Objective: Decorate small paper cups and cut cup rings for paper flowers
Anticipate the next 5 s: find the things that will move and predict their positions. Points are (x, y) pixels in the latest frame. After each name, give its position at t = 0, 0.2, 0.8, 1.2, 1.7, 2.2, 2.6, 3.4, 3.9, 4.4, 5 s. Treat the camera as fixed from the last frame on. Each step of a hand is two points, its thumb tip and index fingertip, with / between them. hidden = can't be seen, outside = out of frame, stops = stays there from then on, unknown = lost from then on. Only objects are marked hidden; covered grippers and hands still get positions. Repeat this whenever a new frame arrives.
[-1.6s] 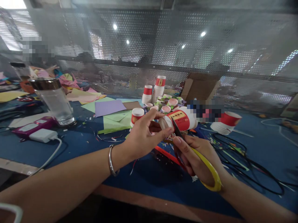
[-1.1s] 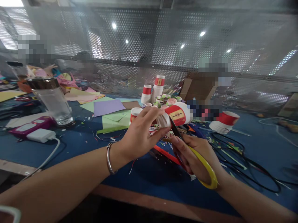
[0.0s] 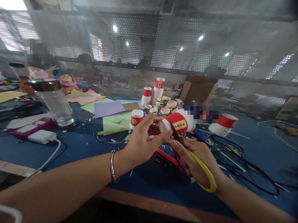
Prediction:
yellow and red handled scissors: (184, 149) (184, 149) (184, 148) (184, 149) (185, 149) (186, 150) (187, 148) (188, 149) (188, 148) (189, 147) (194, 137)
red and white paper cup: (178, 122) (178, 121) (178, 118) (178, 121) (178, 120) (181, 122) (181, 119) (185, 119) (186, 118) (182, 120) (188, 127)
left hand: (174, 134)/(166, 124) (172, 133)/(165, 123) (172, 126)/(161, 116) (173, 132)/(164, 124) (173, 134)/(165, 124) (173, 136)/(170, 122) (174, 133)/(168, 121) (174, 134)/(169, 118) (172, 133)/(168, 119) (174, 133)/(167, 120) (161, 120)/(158, 111)
right hand: (170, 140)/(180, 158) (169, 141)/(179, 158) (168, 139)/(177, 155) (169, 141)/(179, 157) (169, 142)/(180, 160) (171, 141)/(179, 159) (172, 139)/(181, 158) (174, 140)/(180, 157) (174, 140)/(184, 158) (174, 136)/(178, 155) (180, 126)/(182, 141)

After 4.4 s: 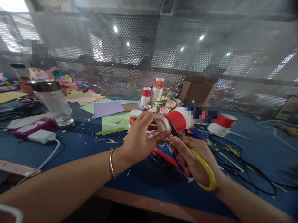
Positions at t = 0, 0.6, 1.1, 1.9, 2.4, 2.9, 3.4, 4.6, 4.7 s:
yellow and red handled scissors: (184, 147) (190, 137) (194, 132) (186, 139) (180, 146) (180, 145) (182, 147) (181, 145) (180, 145)
red and white paper cup: (178, 120) (183, 128) (187, 134) stops
white paper cup base: hidden (157, 119) (158, 117) (160, 120) (164, 127) (163, 126) (162, 126) stops
left hand: (170, 134)/(164, 121) (158, 120)/(155, 111) (157, 116)/(157, 109) (167, 126)/(160, 113) (173, 134)/(160, 121) (172, 132)/(160, 120) (171, 132)/(160, 120) (170, 132)/(160, 117) (170, 131)/(160, 116)
right hand: (169, 136)/(174, 155) (176, 127)/(178, 141) (186, 123)/(181, 136) (170, 137)/(169, 132) (163, 146)/(165, 129) (163, 147)/(165, 131) (165, 144)/(176, 150) (165, 141)/(179, 153) (165, 141)/(178, 151)

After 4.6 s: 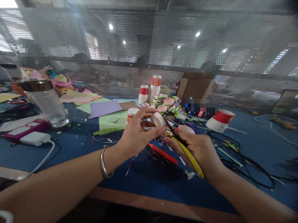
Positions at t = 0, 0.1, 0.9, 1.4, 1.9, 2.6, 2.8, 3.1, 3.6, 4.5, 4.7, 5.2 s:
white paper cup base: (159, 121) (159, 121) (154, 117) (152, 117) (156, 119) (158, 124) stops
left hand: (168, 129)/(158, 114) (169, 128)/(158, 113) (160, 124)/(152, 109) (156, 114)/(151, 108) (163, 121)/(153, 113) (167, 126)/(155, 119) (166, 124)/(155, 118) (165, 123)/(155, 117) (166, 124)/(155, 119) (167, 127)/(156, 119) (167, 128)/(157, 119) (161, 120)/(155, 114)
right hand: (164, 138)/(179, 150) (164, 138)/(177, 148) (163, 137)/(166, 139) (162, 140)/(169, 142) (157, 144)/(158, 129) (161, 141)/(166, 140) (162, 141)/(166, 140) (163, 141)/(167, 143) (162, 141)/(173, 149) (162, 140)/(175, 148) stops

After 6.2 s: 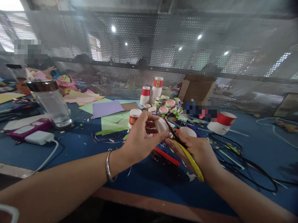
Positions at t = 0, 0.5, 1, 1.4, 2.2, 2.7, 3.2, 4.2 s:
yellow and red handled scissors: (181, 145) (183, 144) (180, 143) (181, 145) (179, 144) (180, 144) (179, 144) (188, 137)
left hand: (169, 131)/(158, 121) (170, 127)/(160, 117) (168, 127)/(159, 118) (170, 130)/(159, 118) (168, 127)/(159, 119) (168, 127)/(157, 118) (169, 130)/(156, 119) (170, 142)/(164, 120)
right hand: (166, 139)/(176, 148) (167, 140)/(180, 150) (165, 140)/(171, 144) (166, 139)/(174, 147) (166, 141)/(172, 145) (166, 140)/(171, 144) (166, 142)/(169, 141) (173, 132)/(175, 138)

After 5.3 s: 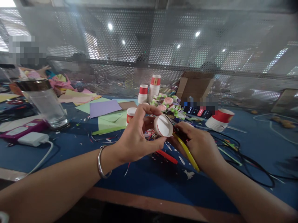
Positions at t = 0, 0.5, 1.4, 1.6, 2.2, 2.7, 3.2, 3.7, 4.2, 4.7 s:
left hand: (168, 141)/(160, 115) (168, 140)/(157, 117) (167, 136)/(154, 117) (167, 132)/(154, 116) (165, 130)/(154, 116) (164, 129)/(157, 119) (160, 126)/(156, 118) (156, 124)/(153, 121) (155, 123)/(159, 123) (155, 125)/(161, 125)
right hand: (168, 135)/(171, 132) (172, 133)/(176, 138) (169, 133)/(178, 139) (170, 133)/(178, 139) (171, 132)/(178, 138) (171, 134)/(178, 139) stops

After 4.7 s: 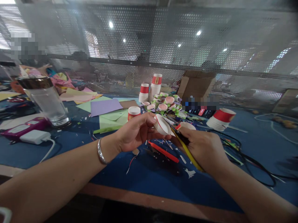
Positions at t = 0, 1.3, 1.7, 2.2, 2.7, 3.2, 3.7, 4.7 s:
left hand: (157, 123)/(163, 124) (172, 137)/(162, 121) (170, 131)/(162, 121) (168, 128)/(164, 123) (165, 119)/(158, 120) (167, 120)/(159, 122) (167, 121)/(158, 123) (170, 131)/(161, 120)
right hand: (172, 133)/(181, 140) (176, 131)/(178, 132) (175, 131)/(182, 137) (174, 133)/(183, 139) (172, 132)/(183, 139) (173, 132)/(181, 139) (174, 133)/(179, 138) (173, 133)/(181, 140)

